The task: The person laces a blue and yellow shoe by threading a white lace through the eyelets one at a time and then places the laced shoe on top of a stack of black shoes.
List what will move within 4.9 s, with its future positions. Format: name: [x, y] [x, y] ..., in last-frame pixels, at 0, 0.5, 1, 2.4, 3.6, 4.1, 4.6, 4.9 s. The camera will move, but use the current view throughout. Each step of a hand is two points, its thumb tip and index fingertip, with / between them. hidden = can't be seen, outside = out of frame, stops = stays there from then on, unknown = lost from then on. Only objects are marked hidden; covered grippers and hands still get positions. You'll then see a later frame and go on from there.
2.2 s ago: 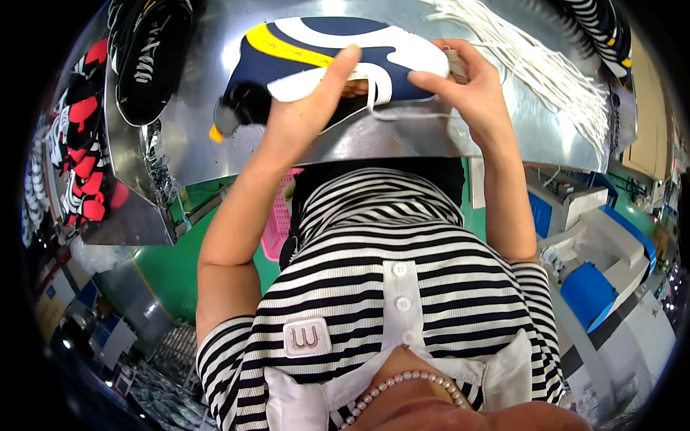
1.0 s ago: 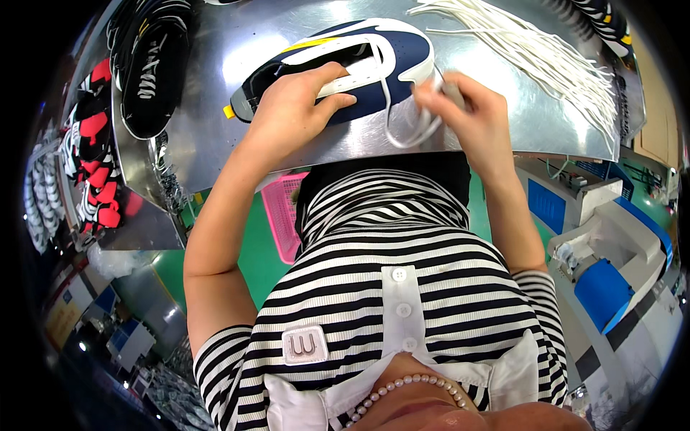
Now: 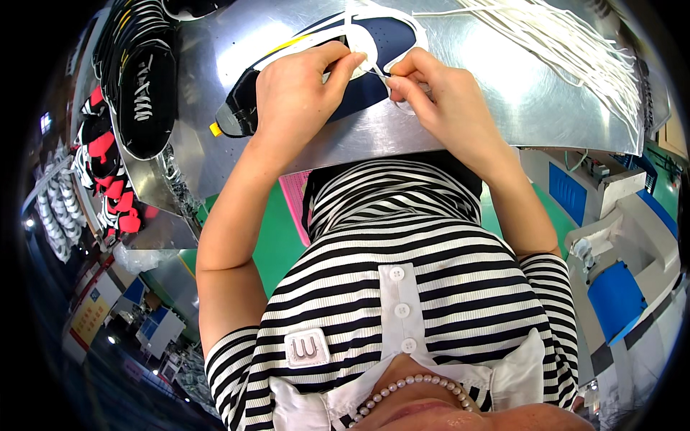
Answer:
navy, white and yellow shoe upper: [329, 67] [327, 69] [316, 72] [354, 71] [333, 83] [335, 86] [331, 79] [330, 77]
white shoelace: [361, 32] [359, 44] [402, 138] [287, 96] [389, 105] [387, 111] [382, 88] [374, 76]
small lacing awl: [408, 88] [430, 64] [455, 38] [475, 50] [401, 69] [396, 52] [391, 35] [371, 26]
left hand: [363, 58]/[348, 61] [360, 80]/[362, 63] [344, 113]/[347, 90] [211, 133]/[210, 129] [363, 71]/[358, 78] [363, 87]/[363, 83] [357, 77]/[357, 71] [356, 58]/[355, 54]
right hand: [393, 80]/[400, 77] [374, 72]/[388, 63] [416, 58]/[436, 37] [444, 52]/[458, 36] [378, 77]/[390, 46] [387, 78]/[401, 72] [387, 44]/[390, 34] [372, 34]/[372, 21]

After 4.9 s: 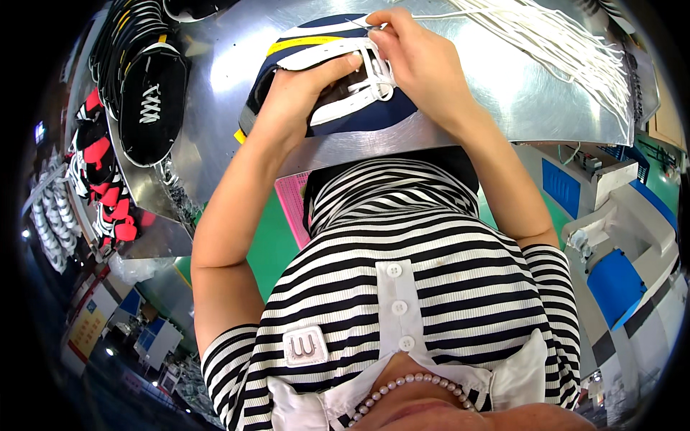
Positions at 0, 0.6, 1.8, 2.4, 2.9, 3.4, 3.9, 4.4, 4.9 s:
navy, white and yellow shoe upper: [332, 78] [340, 86] [333, 76] [334, 72] [331, 80] [342, 95] [335, 113] [331, 115] [330, 109]
white shoelace: [377, 75] [371, 74] [361, 59] [371, 59] [366, 67] [382, 131] [383, 113] [378, 118] [377, 118]
small lacing awl: [372, 28] hidden [399, 63] [406, 93] [396, 99] [385, 105] [374, 62] [396, 98] [373, 93]
left hand: [358, 58]/[356, 55] [347, 108]/[342, 103] [370, 98]/[349, 85] [371, 93]/[352, 79] [376, 117]/[374, 95] [374, 143]/[368, 136] [366, 129]/[317, 74] [345, 107]/[325, 81] [346, 107]/[328, 77]
right hand: [373, 36]/[373, 24] [401, 29]/[397, 20] [366, 67]/[367, 65] [398, 94]/[404, 93] [381, 97]/[393, 92] [377, 116]/[365, 99] [346, 79]/[343, 65] [371, 99]/[373, 85] [368, 99]/[379, 86]

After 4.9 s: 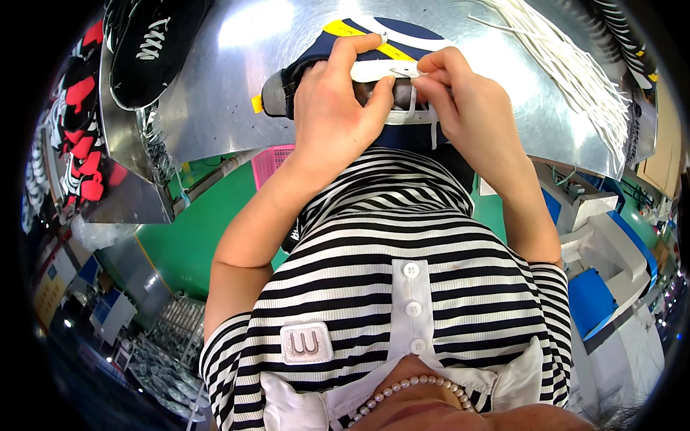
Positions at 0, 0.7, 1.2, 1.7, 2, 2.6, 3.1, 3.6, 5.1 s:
navy, white and yellow shoe upper: [369, 80] [386, 55] [388, 28] [398, 36] [390, 47] [391, 46] [389, 57] [384, 71] [370, 74]
white shoelace: [416, 101] [423, 64] [417, 86] [438, 83] [440, 55] [438, 41] [430, 50] [416, 98] [411, 86]
small lacing awl: [423, 75] [490, 92] [443, 180] [438, 155] [478, 60] [464, 100] hidden hidden [451, 78]
left hand: [386, 83]/[378, 47] [374, 65]/[361, 26] [401, 64]/[402, 48] [413, 76]/[425, 56] [415, 81]/[414, 55] [423, 76]/[407, 59] [422, 98]/[415, 82] [401, 100]/[407, 96] [398, 71]/[372, 39]
right hand: [416, 81]/[429, 71] [449, 88]/[466, 85] [430, 177]/[433, 165] [421, 145]/[419, 137] [452, 56]/[455, 46] [456, 96]/[457, 89] [425, 84]/[438, 82] [426, 92]/[424, 72] [431, 78]/[438, 68]

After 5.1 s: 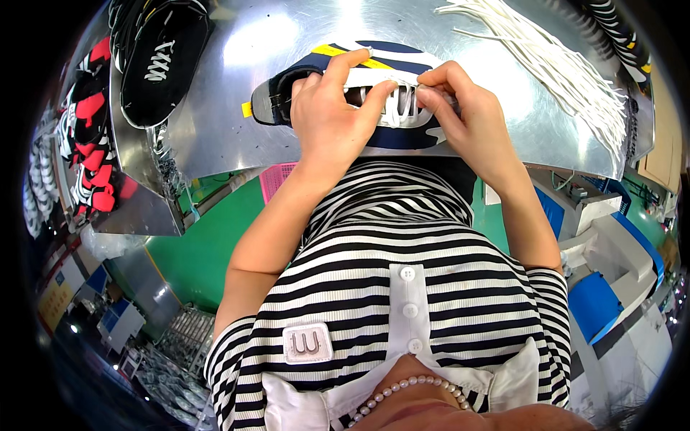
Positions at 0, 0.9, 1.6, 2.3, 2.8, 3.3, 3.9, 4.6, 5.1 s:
navy, white and yellow shoe upper: [361, 93] [368, 92] [370, 80] [357, 88] [358, 84] [359, 103] [285, 132] [160, 67] [160, 67]
white shoelace: [401, 102] [400, 101] [399, 89] [383, 81] [391, 80] [397, 104] [315, 99] [155, 66] [155, 66]
small lacing awl: [437, 92] [480, 76] [426, 142] [414, 100] [406, 120] [439, 76] [397, 82] [438, 68] [488, 138]
navy, white and yellow shoe upper: hidden hidden hidden hidden hidden hidden hidden outside [313, 33]
white shoelace: hidden hidden hidden hidden hidden hidden hidden [510, 46] [413, 170]
left hand: [388, 88]/[362, 59] [376, 104]/[376, 65] [373, 84]/[367, 56] [377, 116]/[362, 99] [378, 117]/[367, 96] [386, 140]/[373, 118] [256, 151]/[257, 120] [246, 12]/outside [280, 18]/outside
right hand: [418, 94]/[425, 83] [442, 76]/[442, 60] [408, 138]/[399, 124] [378, 98]/[380, 100] [399, 120]/[408, 120] [430, 81]/[433, 70] [379, 87]/[376, 75] [434, 73]/[431, 62] [474, 144]/[472, 139]

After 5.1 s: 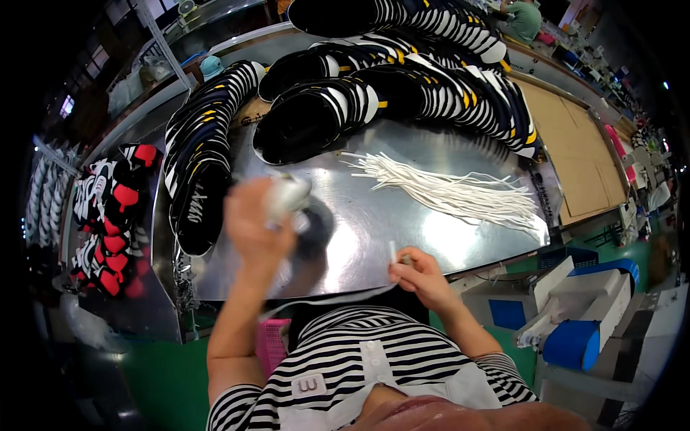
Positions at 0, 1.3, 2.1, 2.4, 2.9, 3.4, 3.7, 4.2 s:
small lacing awl: [404, 261] [358, 229] [359, 236] [371, 231] [388, 224] [365, 243] [371, 300] [374, 226]
navy, white and yellow shoe upper: [300, 213] [314, 226] [314, 236] [320, 254] [321, 236] [313, 225] [301, 189] [308, 234]
white shoelace: [361, 293] [348, 254] [341, 258] [342, 261] [343, 266] [340, 253] [338, 240] [351, 245]
left hand: [285, 203]/[276, 183] [330, 222]/[341, 227] [334, 236]/[337, 228] [342, 254]/[344, 235] [324, 233]/[321, 227] [331, 249]/[325, 239] [311, 214]/[303, 202] [326, 249]/[322, 241]
right hand: [396, 267]/[394, 265] [343, 231]/[343, 234] [353, 237]/[352, 236] [345, 246]/[349, 237] [362, 234]/[371, 216] [350, 239]/[352, 246] [363, 305]/[371, 303] [356, 232]/[356, 228]

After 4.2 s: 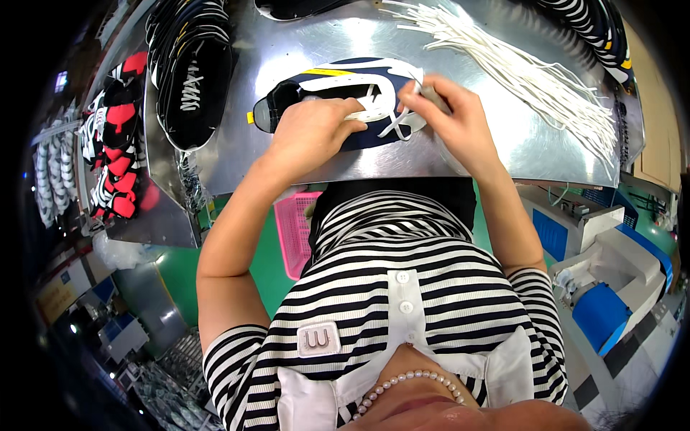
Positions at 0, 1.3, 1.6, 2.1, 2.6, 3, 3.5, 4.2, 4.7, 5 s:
small lacing awl: [434, 98] hidden [414, 137] [481, 115] [441, 94] [451, 100] [462, 108] [490, 114] [457, 105] [399, 92]
navy, white and yellow shoe upper: [340, 102] [350, 102] [353, 100] [345, 90] [360, 96] [354, 94] [364, 101] [395, 116] [392, 109] [392, 109]
white shoelace: [399, 121] [381, 71] [395, 102] [392, 134] [389, 161] [370, 154] [398, 162] [288, 102] [439, 93] [397, 104]
left hand: [362, 122]/[357, 112] [373, 115]/[378, 99] [361, 137]/[380, 122] [340, 124]/[355, 114] [363, 116]/[364, 122] [355, 101]/[358, 94] [381, 106]/[383, 107] [202, 107]/[200, 99] [421, 81]/[423, 76] [379, 106]/[377, 102]
right hand: [408, 103]/[407, 98] [380, 110]/[393, 103] [402, 140]/[411, 129] [452, 124]/[449, 119] [409, 105]/[434, 82] [405, 107]/[431, 92] [428, 104]/[445, 94] [468, 121]/[478, 111] [439, 102]/[436, 84] [426, 111]/[415, 101]

